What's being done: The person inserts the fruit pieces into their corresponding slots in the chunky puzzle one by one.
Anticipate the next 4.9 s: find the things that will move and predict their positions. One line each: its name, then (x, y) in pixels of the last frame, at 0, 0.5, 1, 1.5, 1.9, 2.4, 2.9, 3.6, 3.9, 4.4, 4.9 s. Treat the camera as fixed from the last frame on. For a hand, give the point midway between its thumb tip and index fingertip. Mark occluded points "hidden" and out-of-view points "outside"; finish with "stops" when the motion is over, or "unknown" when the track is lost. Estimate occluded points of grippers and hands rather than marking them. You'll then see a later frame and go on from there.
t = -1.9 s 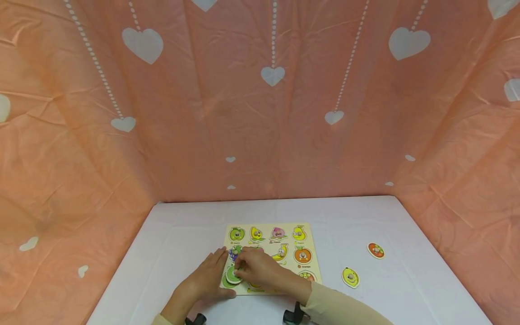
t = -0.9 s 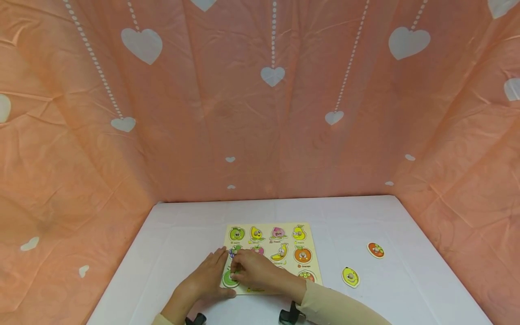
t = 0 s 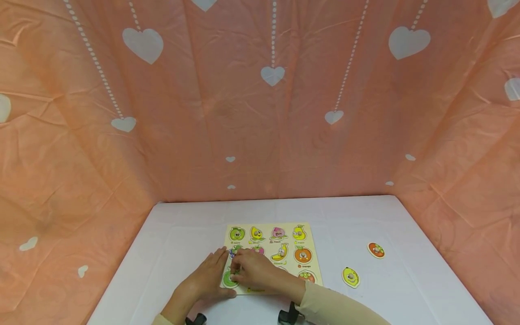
right hand: (228, 279) (231, 278) (239, 268) (254, 260) (268, 256) (284, 251) (301, 246) (327, 248) (336, 255) (346, 268) (348, 276)

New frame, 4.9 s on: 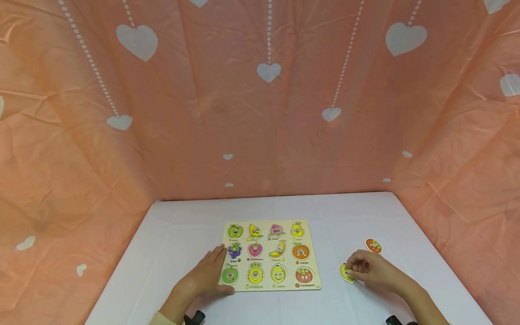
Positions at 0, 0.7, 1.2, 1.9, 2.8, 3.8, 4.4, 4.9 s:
yellow lemon puzzle piece: (348, 273) (348, 273) (343, 270) (329, 262) (305, 262) (285, 268) (279, 273) (278, 273)
right hand: (345, 273) (344, 274) (340, 271) (325, 263) (303, 263) (282, 268) (276, 273) (274, 273)

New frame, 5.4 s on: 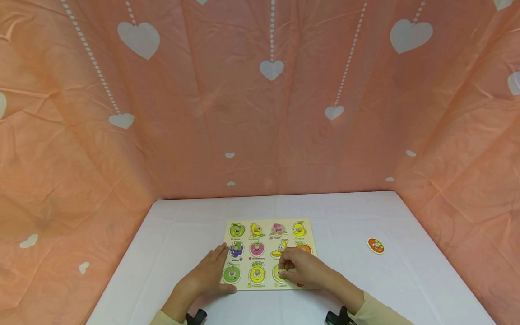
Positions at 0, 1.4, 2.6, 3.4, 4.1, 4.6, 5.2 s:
right hand: (276, 273) (280, 274) (302, 263) (326, 253) (349, 245) (363, 242) (371, 244)

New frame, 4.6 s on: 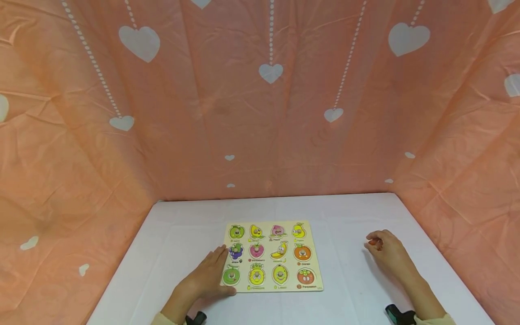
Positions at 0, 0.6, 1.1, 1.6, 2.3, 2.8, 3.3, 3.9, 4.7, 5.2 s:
orange persimmon puzzle piece: (375, 244) (376, 246) (376, 247) (375, 246) (363, 244) (352, 243) (342, 246) (332, 251) (315, 264) (308, 272)
right hand: (363, 244) (371, 246) (374, 248) (374, 248) (362, 245) (351, 246) (341, 248) (331, 253) (314, 265) (308, 273)

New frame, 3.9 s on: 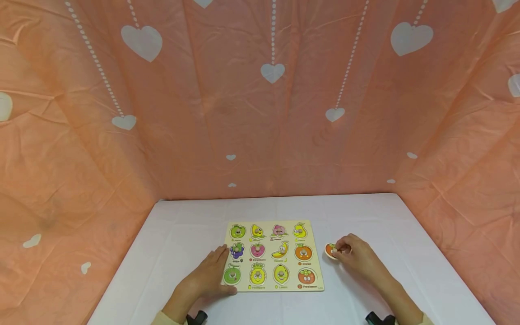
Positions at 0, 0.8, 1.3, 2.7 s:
orange persimmon puzzle piece: (333, 251) (316, 264) (309, 272) hidden
right hand: (332, 253) (315, 265) (309, 273) unknown

